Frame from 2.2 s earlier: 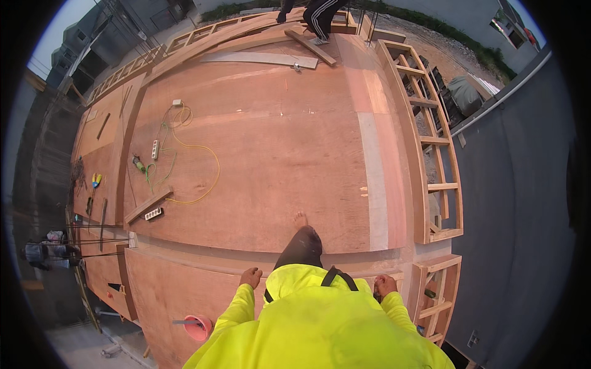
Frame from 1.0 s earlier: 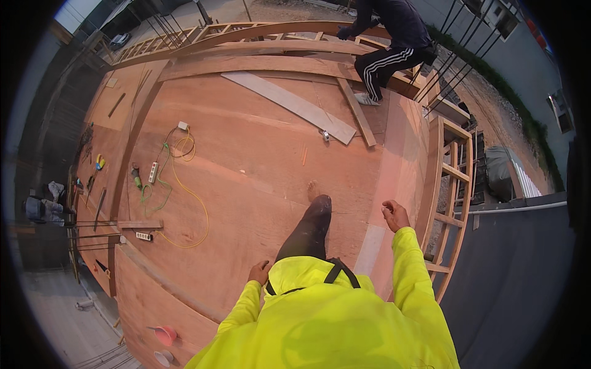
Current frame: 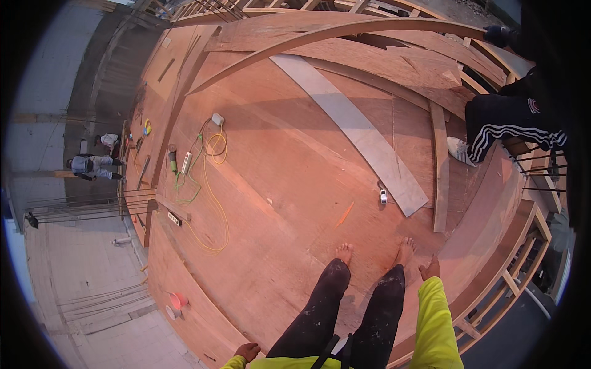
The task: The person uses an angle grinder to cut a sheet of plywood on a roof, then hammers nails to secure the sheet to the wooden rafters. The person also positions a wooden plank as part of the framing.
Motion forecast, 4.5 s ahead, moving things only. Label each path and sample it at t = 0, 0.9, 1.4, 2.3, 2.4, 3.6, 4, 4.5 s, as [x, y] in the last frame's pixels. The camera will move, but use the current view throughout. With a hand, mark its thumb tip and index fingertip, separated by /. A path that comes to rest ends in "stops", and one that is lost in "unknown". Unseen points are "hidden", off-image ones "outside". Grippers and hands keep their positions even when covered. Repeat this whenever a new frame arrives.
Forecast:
short thick wooden plank: [440, 164] [443, 168] [455, 221] [356, 348] [347, 348] outside outside outside
left hand: [259, 346]/[257, 344] [283, 345]/[281, 342] [309, 347]/[308, 339] [345, 352]/[313, 332] [345, 354]/[313, 334] outside outside outside
right hand: [419, 268]/[434, 254] [432, 236]/[444, 224] [480, 261]/[456, 257] outside outside [228, 342]/[233, 336] [261, 290]/[261, 277] [214, 355]/[205, 353]

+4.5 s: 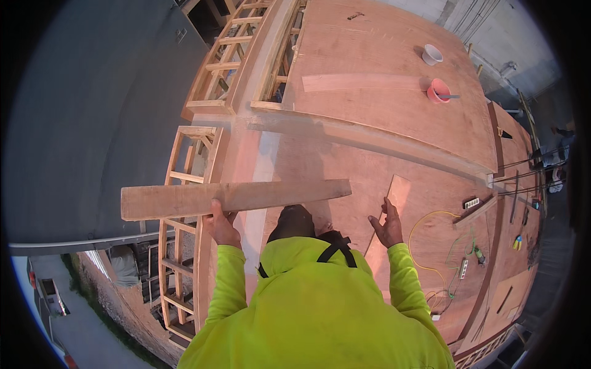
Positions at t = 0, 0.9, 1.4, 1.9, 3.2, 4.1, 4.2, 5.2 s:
short thick wooden plank: [238, 196] [277, 90] [285, 56] [333, 45] outside [324, 18] [324, 17] [326, 8]
left hand: [215, 198]/[214, 195] [262, 75]/[264, 90] [268, 45]/[270, 57] [260, 43]/[268, 51] outside [278, 35]/[268, 43] [276, 42]/[267, 51] [299, 7]/[295, 12]
right hand: [370, 222]/[384, 202] [335, 121]/[329, 112] [340, 72]/[333, 72] [328, 25]/[327, 27] [346, 29]/[346, 28] [359, 18]/[362, 16] [360, 17]/[363, 15] [352, 3]/[353, 2]

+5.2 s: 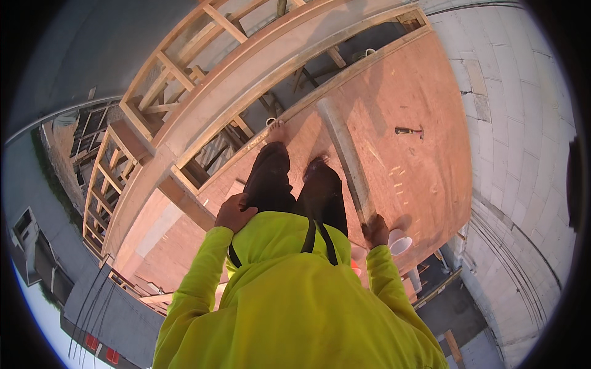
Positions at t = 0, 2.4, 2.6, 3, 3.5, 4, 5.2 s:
short thick wooden plank: [349, 159] [326, 93] [327, 89] [328, 88] [355, 74] [357, 71] [358, 76]
left hand: [254, 206]/[247, 193] [293, 109]/[291, 106] [294, 108]/[291, 107] [288, 107]/[286, 105] [285, 107]/[284, 105] [289, 103]/[288, 102] [289, 103]/[286, 105]
right hand: [361, 224]/[373, 216] [347, 128]/[354, 118] [344, 124]/[351, 112] [345, 122]/[352, 107] [365, 107]/[373, 95] [369, 104]/[374, 93] [367, 108]/[374, 94]

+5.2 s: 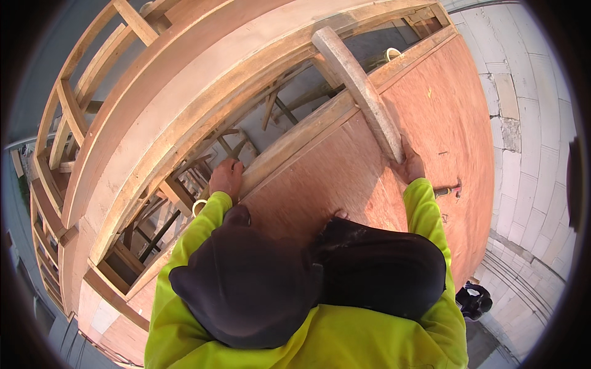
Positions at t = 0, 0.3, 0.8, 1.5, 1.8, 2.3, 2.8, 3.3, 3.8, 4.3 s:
short thick wooden plank: [368, 100] [362, 99] [380, 118] [369, 106] [367, 103] [363, 114] [361, 120] [362, 112] stops
left hand: [238, 164]/[235, 165] [237, 163]/[233, 165] [239, 159]/[237, 159] [246, 129]/[244, 126] [253, 109]/[252, 103] [226, 46]/[226, 37] [291, 39]/[286, 29] [309, 56]/[306, 50] [305, 57]/[304, 50] [300, 59]/[305, 44]
right hand: [388, 160]/[399, 133] [386, 158]/[397, 131] [399, 161]/[396, 138] [398, 132]/[393, 138] [385, 135]/[394, 120] [372, 151]/[385, 124] [373, 157]/[386, 127] [383, 169]/[391, 144] [382, 174]/[389, 148] [382, 176]/[390, 149]

